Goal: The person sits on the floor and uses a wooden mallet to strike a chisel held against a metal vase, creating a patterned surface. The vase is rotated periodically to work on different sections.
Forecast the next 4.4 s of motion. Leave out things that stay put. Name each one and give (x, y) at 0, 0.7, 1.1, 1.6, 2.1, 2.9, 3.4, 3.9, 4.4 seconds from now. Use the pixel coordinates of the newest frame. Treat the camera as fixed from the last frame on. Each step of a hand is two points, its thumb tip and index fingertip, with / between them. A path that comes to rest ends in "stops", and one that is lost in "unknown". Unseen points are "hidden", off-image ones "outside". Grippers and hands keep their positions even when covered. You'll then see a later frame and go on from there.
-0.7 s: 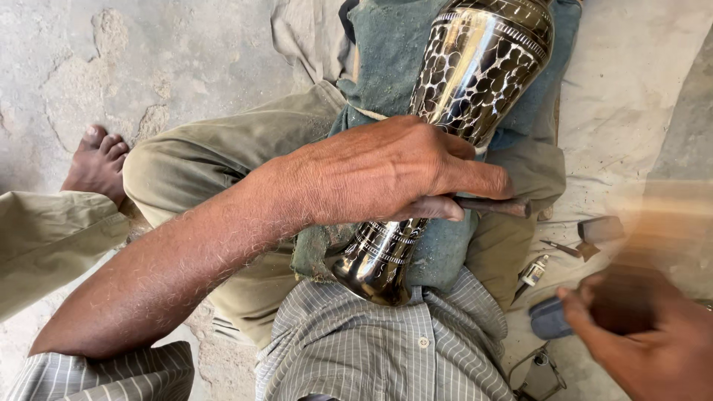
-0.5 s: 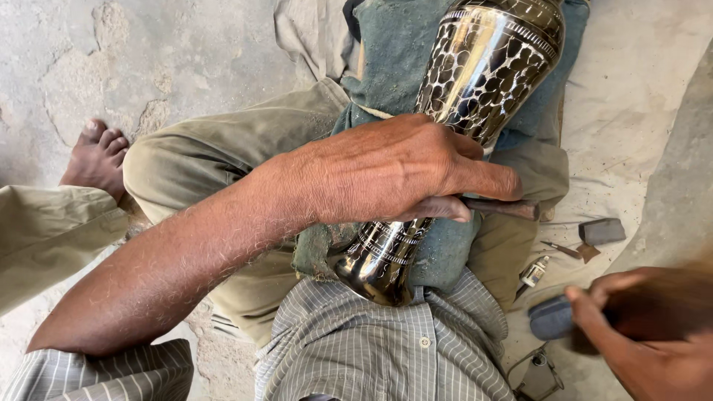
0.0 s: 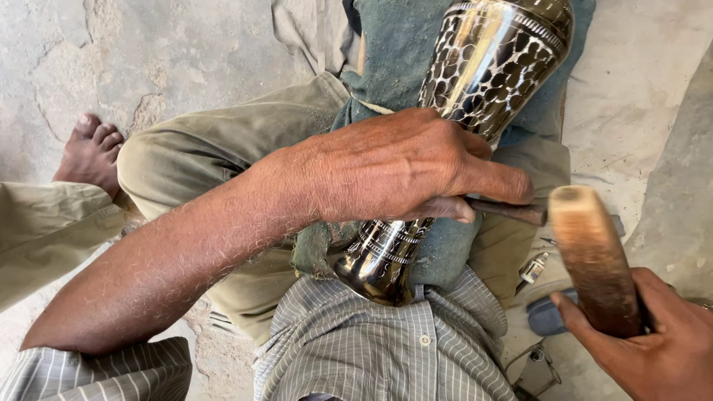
wooden mallet: (596, 262) (660, 282) (579, 261) (662, 290) (676, 54) (698, 110) (604, 161) (623, 146) (681, 142)
metal chisel: (497, 208) (510, 208) (508, 207) (430, 153) (444, 162) (452, 170) (453, 176) (457, 177) (461, 183)
large black engraved metal vase: (460, 123) (465, 120) (464, 121) (459, 142) (464, 140) (457, 144) stops
left hand: (472, 223)/(536, 193) (484, 221)/(551, 185) (490, 209)/(539, 180) (435, 193)/(420, 162) (442, 201)/(440, 145) (444, 208)/(448, 154) (444, 211)/(452, 157) (445, 214)/(456, 162) (444, 219)/(463, 166)
right hand: (584, 299)/(612, 291) (589, 301)/(602, 295) (543, 292)/(557, 274) (634, 252)/(659, 242) (672, 176)/(691, 171) (672, 180)/(674, 180) (689, 194)/(681, 195) (655, 207)/(661, 210) (650, 213)/(665, 216)

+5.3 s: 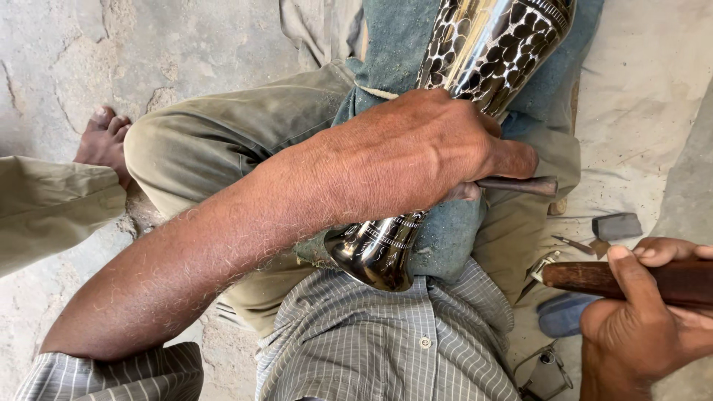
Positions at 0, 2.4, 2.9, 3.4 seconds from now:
metal chisel: (507, 184) (410, 161) (412, 155) (419, 157)
large black engraved metal vase: (460, 111) (448, 130) (454, 142) (449, 137)
left hand: (477, 190)/(535, 159) (422, 188)/(399, 154) (426, 189)/(409, 145) (428, 195)/(418, 146)

